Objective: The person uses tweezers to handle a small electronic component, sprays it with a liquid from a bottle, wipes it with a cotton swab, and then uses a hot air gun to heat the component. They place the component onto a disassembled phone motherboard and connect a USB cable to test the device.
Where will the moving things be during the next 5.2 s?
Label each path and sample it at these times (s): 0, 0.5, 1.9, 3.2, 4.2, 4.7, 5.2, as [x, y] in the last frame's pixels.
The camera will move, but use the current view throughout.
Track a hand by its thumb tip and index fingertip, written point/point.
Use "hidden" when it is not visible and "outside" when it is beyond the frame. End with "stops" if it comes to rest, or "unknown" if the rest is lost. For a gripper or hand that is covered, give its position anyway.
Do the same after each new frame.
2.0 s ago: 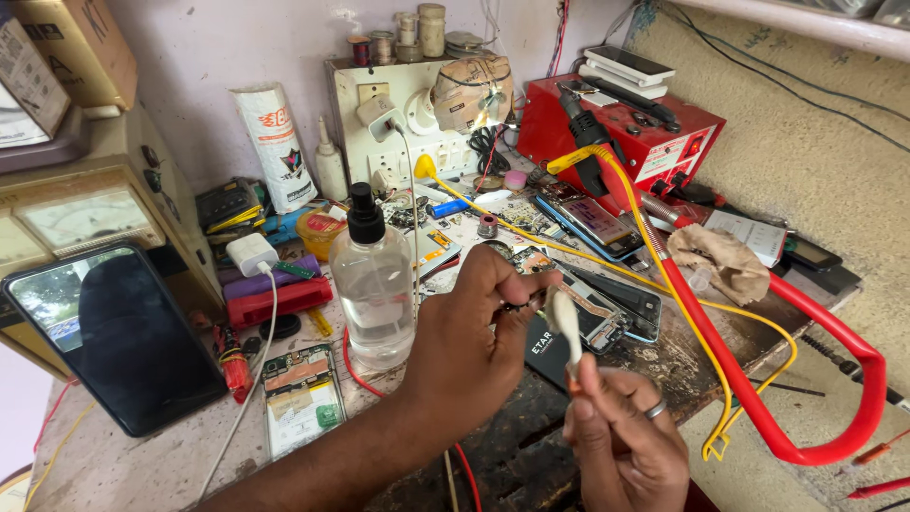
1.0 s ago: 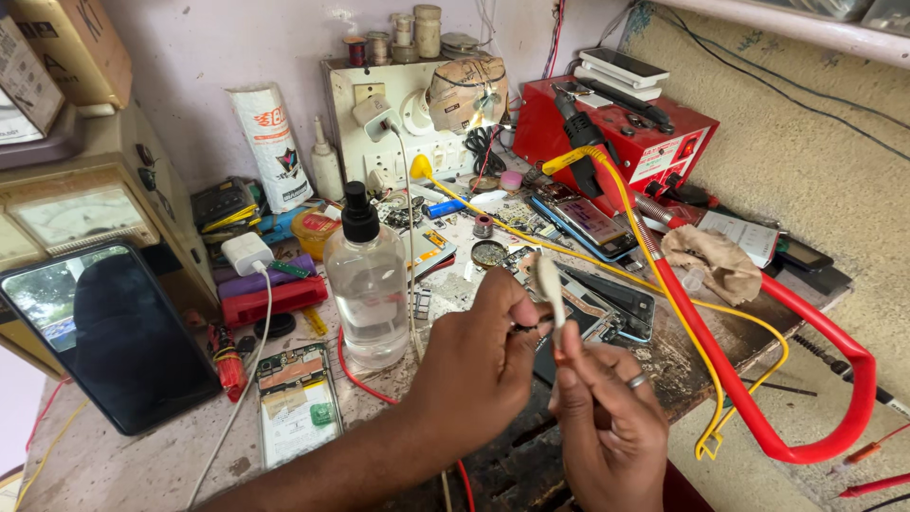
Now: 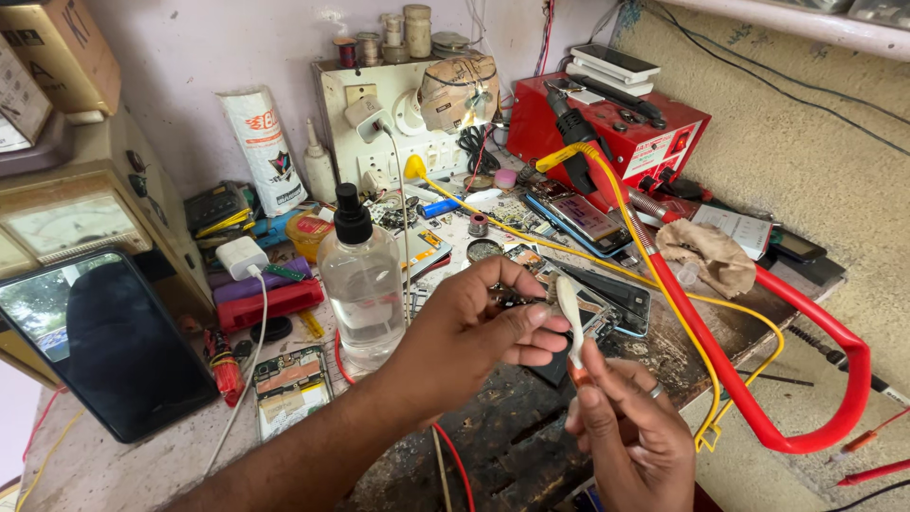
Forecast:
small black circuit board: [515, 300] [524, 287] [529, 314] [538, 304] [605, 385] [603, 375] [579, 353]
white and orange toothbrush: [576, 361] [574, 367] [557, 367] [584, 370] [723, 400] [725, 388] [634, 403]
left hand: [534, 309]/[539, 300] [527, 293]/[540, 316] [521, 294]/[530, 329] [527, 295]/[537, 338] [591, 387]/[613, 359] [617, 412]/[618, 352] [593, 387]/[596, 332]
right hand: [586, 393]/[588, 349] [584, 397]/[586, 350] [574, 403]/[570, 363] [599, 405]/[607, 357] [637, 392]/[653, 373] [638, 376]/[655, 358] [637, 418]/[654, 401]

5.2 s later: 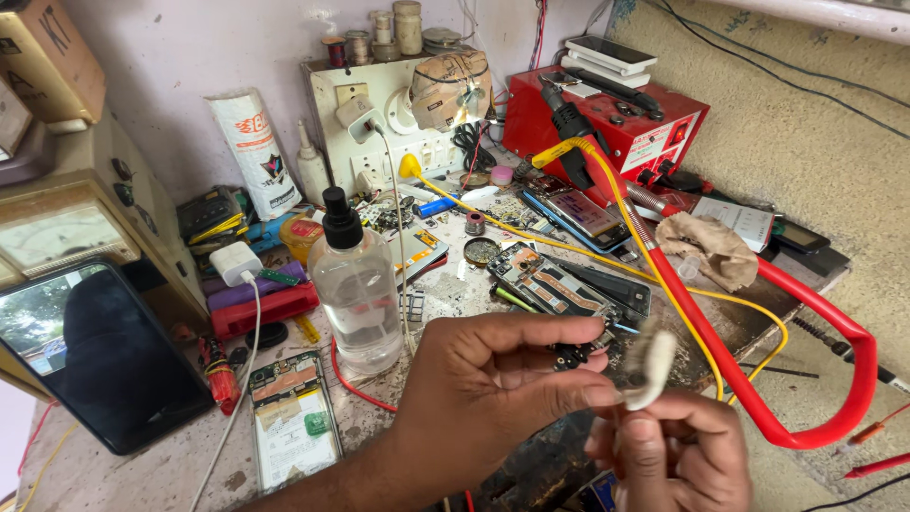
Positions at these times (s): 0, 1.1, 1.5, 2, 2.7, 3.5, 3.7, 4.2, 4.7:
small black circuit board: [573, 354] [566, 333] [559, 338] [557, 334] [585, 329] [612, 365] stops
white and orange toothbrush: [630, 404] [622, 382] [585, 391] [581, 396] [589, 292] [619, 287] stops
left hand: [587, 391]/[590, 333] [571, 371]/[576, 315] [570, 369]/[575, 319] [569, 361]/[570, 317] [567, 346]/[589, 316] [604, 409]/[620, 342] stops
right hand: [635, 418]/[652, 401] [628, 404]/[633, 391] [596, 400]/[609, 388] [585, 411]/[590, 397] [592, 338]/[590, 292] [661, 364]/[657, 341] [656, 363]/[655, 339] [658, 367]/[658, 348] [656, 361]/[657, 336]

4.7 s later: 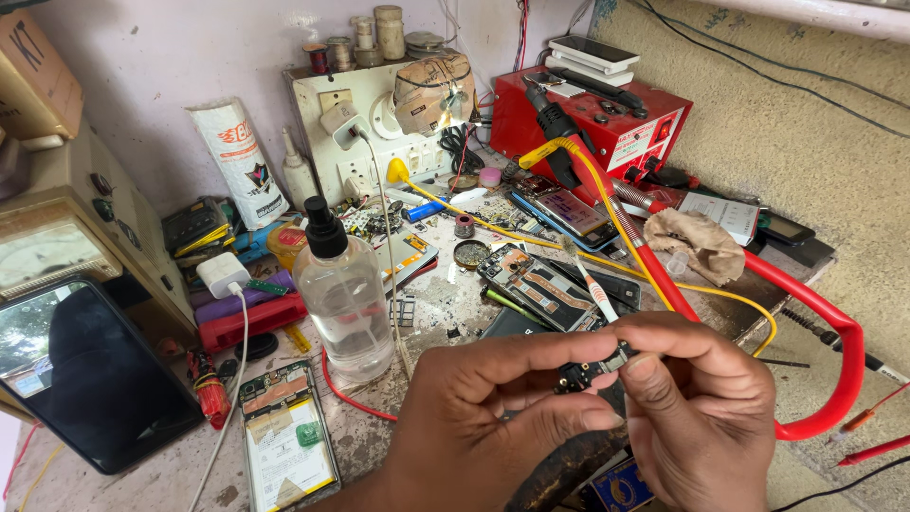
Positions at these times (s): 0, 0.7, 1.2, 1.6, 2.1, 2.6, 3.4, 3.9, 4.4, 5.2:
small black circuit board: [591, 370] [592, 374] [602, 355] [595, 346] [574, 336] [463, 301] [453, 313] [455, 300] [473, 292] [473, 298]
red and black hot air gun: [570, 149] [570, 149] [570, 149] [570, 149] [570, 149] [570, 149] [567, 137] [576, 102] [712, 216] [607, 298]
left hand: [586, 414]/[601, 346] [589, 415]/[607, 346] [577, 378]/[596, 347] [554, 348]/[591, 341] [568, 364]/[583, 328] [492, 302]/[491, 309] [480, 309]/[488, 295] [465, 299]/[475, 297] [470, 296]/[486, 285] [472, 303]/[481, 281]
right hand: [637, 362]/[637, 337] [638, 369]/[640, 351] [633, 363]/[631, 352] [621, 356]/[615, 336] [604, 342]/[598, 326] [694, 157]/[686, 154] [641, 173]/[589, 173] [637, 135]/[622, 135] [794, 290]/[793, 272] [703, 308]/[696, 285]

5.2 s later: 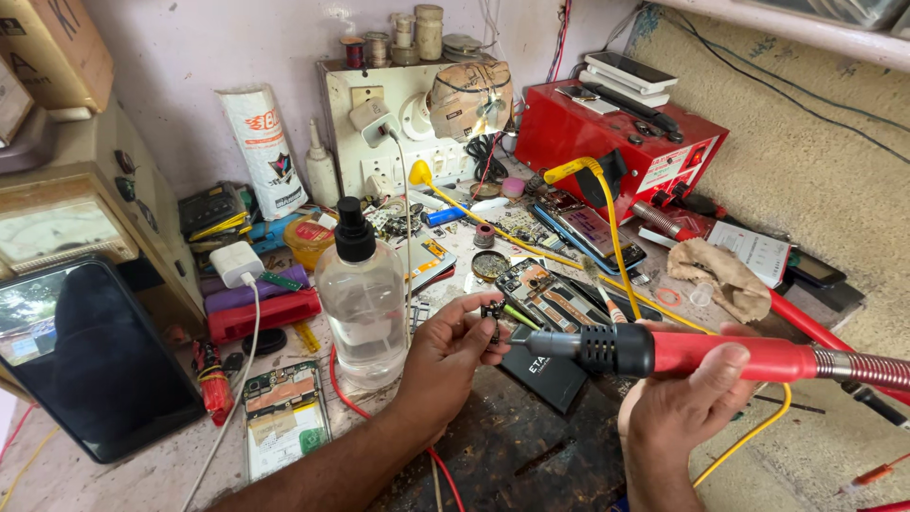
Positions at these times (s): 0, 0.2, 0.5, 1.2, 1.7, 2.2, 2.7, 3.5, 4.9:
small black circuit board: [493, 316] [495, 318] [494, 318] [494, 331] [496, 332] [498, 342] stops
left hand: [492, 322]/[502, 299] [493, 323]/[504, 300] [493, 324]/[502, 301] [490, 320]/[501, 314] [492, 321]/[501, 315] [496, 325]/[498, 319] stops
right hand: [743, 355]/[732, 326] [745, 363]/[729, 334] [736, 360]/[722, 334] [725, 354]/[704, 333] [723, 352]/[708, 330] [725, 356]/[699, 339] [722, 352]/[696, 343] [722, 351]/[692, 344] [719, 351]/[688, 350]

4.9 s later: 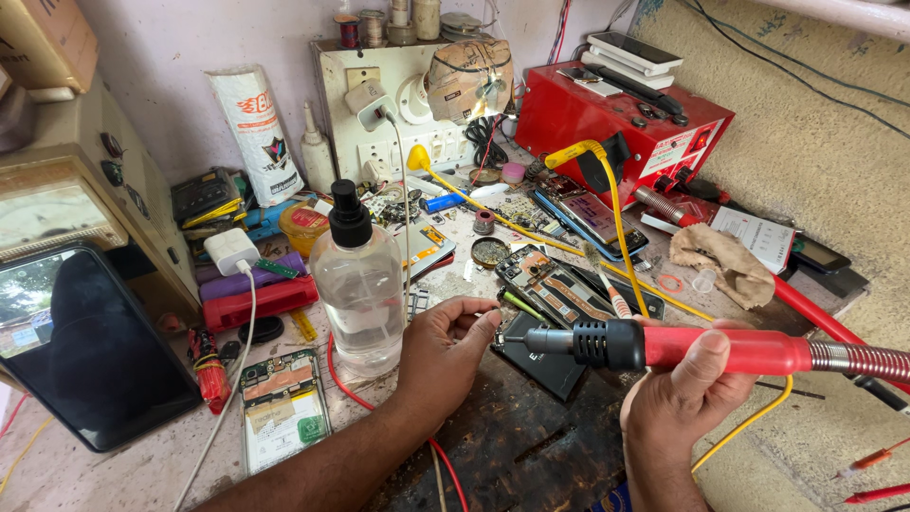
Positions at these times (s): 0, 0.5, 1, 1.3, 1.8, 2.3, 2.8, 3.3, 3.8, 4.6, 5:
small black circuit board: [498, 336] [498, 334] [497, 328] [498, 326] [500, 320] [505, 316] [504, 316] [492, 320] stops
right hand: [722, 338]/[689, 337] [724, 337]/[696, 332] [721, 333]/[696, 336] [718, 336]/[702, 330] [723, 331]/[701, 328] [713, 334]/[707, 330] [713, 330]/[707, 326] [710, 329]/[696, 329] [709, 331]/[695, 330] [700, 330]/[688, 322] [701, 324]/[692, 327]

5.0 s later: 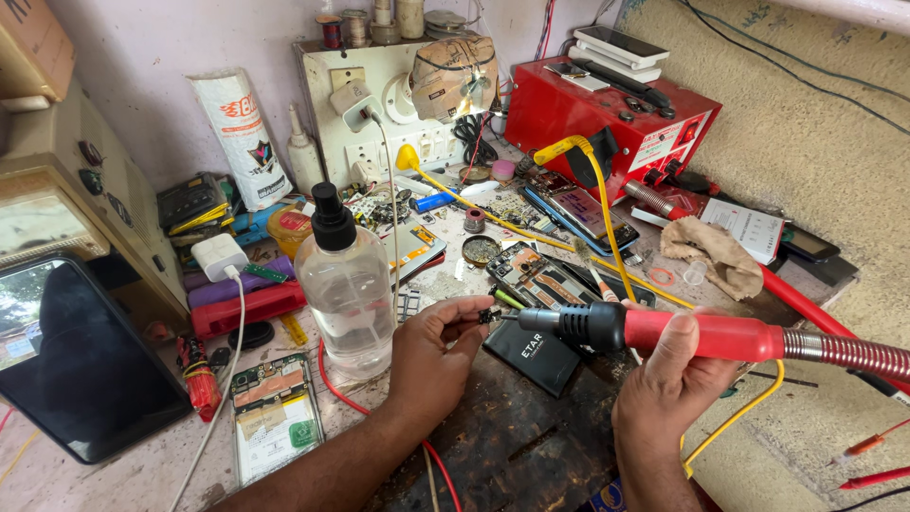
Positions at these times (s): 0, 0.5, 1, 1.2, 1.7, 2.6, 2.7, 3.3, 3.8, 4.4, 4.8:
red and black hot air gun: [647, 331] [647, 332] [657, 345] [654, 349] [651, 350] [651, 346] stops
left hand: [484, 331]/[491, 304] [486, 329]/[488, 304] [480, 313]/[479, 317] [482, 311]/[479, 319] [484, 315]/[480, 325] [490, 320]/[484, 322] stops
right hand: [690, 318]/[682, 320] [687, 320]/[683, 320] [711, 344]/[702, 328] [702, 353]/[696, 337] [698, 355]/[691, 340] [699, 346]/[693, 334] stops

